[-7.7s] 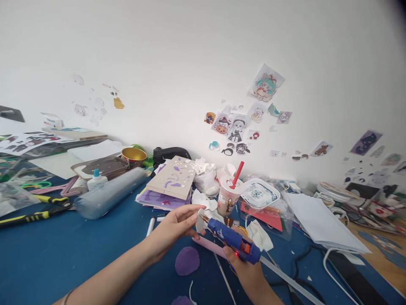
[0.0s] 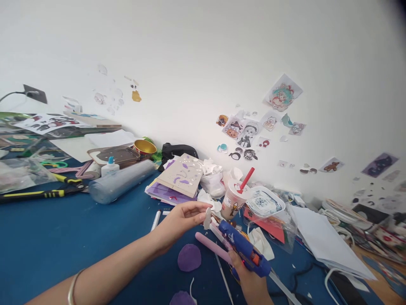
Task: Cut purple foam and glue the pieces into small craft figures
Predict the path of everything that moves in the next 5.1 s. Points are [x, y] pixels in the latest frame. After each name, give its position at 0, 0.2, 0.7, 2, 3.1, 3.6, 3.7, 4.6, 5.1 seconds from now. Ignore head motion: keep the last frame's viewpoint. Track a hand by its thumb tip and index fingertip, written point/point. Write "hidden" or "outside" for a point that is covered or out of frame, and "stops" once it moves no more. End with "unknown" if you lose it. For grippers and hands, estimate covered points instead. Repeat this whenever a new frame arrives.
blue hot glue gun: [242, 246] [241, 246] [242, 248] [235, 255] [257, 270] stops
white foam oval: [207, 219] [207, 220] [207, 219] [202, 205] [198, 204] [210, 215] [210, 216] [225, 212] [209, 237]
purple foam disc: [189, 258] [189, 258] [189, 258] [189, 258] [189, 258] [189, 258] [189, 258] [196, 259] [203, 232]
left hand: [210, 213]/[213, 208] [210, 215]/[214, 210] [209, 213]/[214, 208] [202, 199]/[202, 198] [197, 195]/[195, 202] [208, 210]/[199, 216] [209, 212]/[200, 219] [183, 268]/[190, 249] [207, 221]/[201, 224]
right hand: [230, 248]/[229, 238] [230, 250]/[230, 237] [230, 252]/[231, 236] [250, 274]/[237, 246] [258, 209]/[258, 214] [215, 218]/[212, 221] [215, 219]/[212, 221] [233, 213]/[231, 217] [217, 232]/[218, 235]

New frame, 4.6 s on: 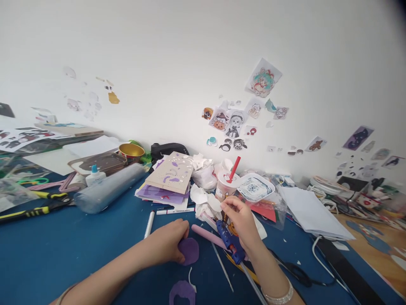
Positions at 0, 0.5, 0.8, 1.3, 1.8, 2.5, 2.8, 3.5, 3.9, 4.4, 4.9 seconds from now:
white foam oval: [214, 203] [200, 229] [198, 233] [202, 225] [202, 226] [202, 225] [203, 225] [203, 223] [203, 219] [202, 222] [201, 223]
purple foam disc: [189, 251] [192, 225] [197, 223] [203, 218] [202, 218] [203, 217] stops
left hand: [179, 261]/[185, 243] [197, 214]/[193, 218] [200, 212]/[200, 214] [200, 217]/[205, 212] [200, 218]/[206, 212] [201, 218]/[208, 210] [202, 219]/[208, 210] [202, 218]/[207, 209] [201, 214]/[205, 206] [208, 219]/[203, 219] [209, 221]/[206, 220]
right hand: [222, 203]/[221, 207] [208, 223]/[209, 225] [206, 228]/[205, 230] [210, 221]/[210, 224] [210, 221]/[210, 224] [210, 221]/[210, 224] [211, 221]/[211, 223] [211, 219]/[211, 222] [214, 211]/[214, 205] [207, 218]/[208, 208] [205, 219]/[204, 220]

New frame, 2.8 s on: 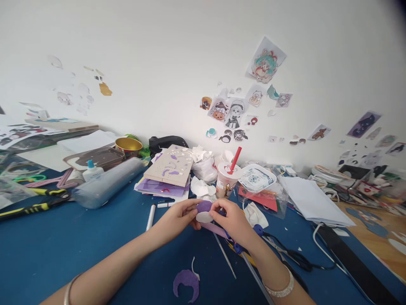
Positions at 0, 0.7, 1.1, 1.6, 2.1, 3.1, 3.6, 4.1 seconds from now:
left hand: [203, 211]/[209, 202] [203, 211]/[208, 201] [201, 207]/[206, 199] [209, 212]/[204, 211] [210, 213]/[207, 212] [204, 213]/[197, 243] [205, 219]/[203, 235] [203, 210]/[194, 237]
right hand: [212, 213]/[212, 215] [213, 211]/[212, 214] [214, 203]/[215, 197] [208, 210]/[208, 201] [206, 211]/[205, 213] [221, 207]/[217, 234] [211, 209]/[209, 242] [215, 203]/[213, 208]

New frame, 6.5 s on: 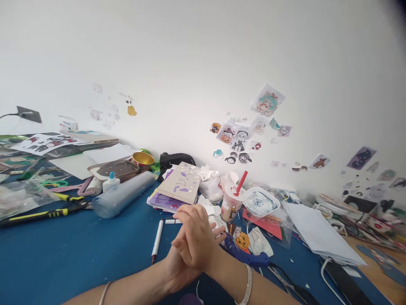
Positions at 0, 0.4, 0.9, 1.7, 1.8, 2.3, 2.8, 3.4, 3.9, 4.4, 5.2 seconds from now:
white foam oval: [202, 250] [199, 248] hidden hidden hidden [195, 236] [197, 236] [179, 263] stops
purple foam disc: [200, 245] [198, 243] [181, 289] [199, 259] [199, 253] [198, 230] [200, 230] [185, 262] stops
purple foam crescent cutout: [190, 300] [190, 300] [190, 300] [205, 268] [206, 263] [199, 260] [206, 257] [214, 248] [206, 233] [209, 241] [221, 243]
left hand: [193, 219]/[212, 215] [197, 209]/[218, 225] [203, 214]/[206, 219] [210, 246]/[208, 257] [208, 249]/[207, 260] [206, 227]/[203, 235] [205, 226]/[207, 218] [211, 241]/[201, 255] [207, 222]/[197, 236] [213, 233]/[205, 245] [210, 248]/[223, 221]
right hand: [176, 241]/[173, 217] [194, 215]/[192, 214] [209, 238]/[209, 241] [209, 248]/[204, 255] [210, 245]/[204, 251] [205, 265]/[201, 244] [206, 260]/[204, 262] [207, 254]/[209, 246] [213, 257]/[206, 243] [217, 249]/[212, 250] [227, 238]/[220, 245]

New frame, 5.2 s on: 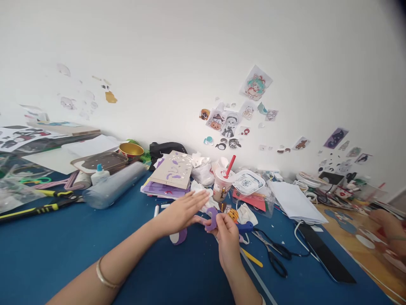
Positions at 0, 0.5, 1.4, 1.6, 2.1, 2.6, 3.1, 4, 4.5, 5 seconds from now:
purple foam crescent cutout: [213, 218] [205, 225] [204, 225] [203, 222] [210, 212] [199, 215] [187, 218] [185, 210] [198, 206] [196, 207]
left hand: [203, 222]/[213, 200] [203, 215]/[202, 221] [204, 210]/[205, 208] [199, 203]/[200, 210] [196, 195]/[204, 205] unknown
right hand: [217, 213]/[212, 220] [210, 217]/[202, 221] [209, 218]/[202, 221] [208, 218]/[203, 222] [213, 216]/[207, 212] [180, 225]/[182, 203] [176, 223]/[182, 195] [193, 212]/[185, 207] [203, 204]/[199, 202] [205, 204]/[202, 207]

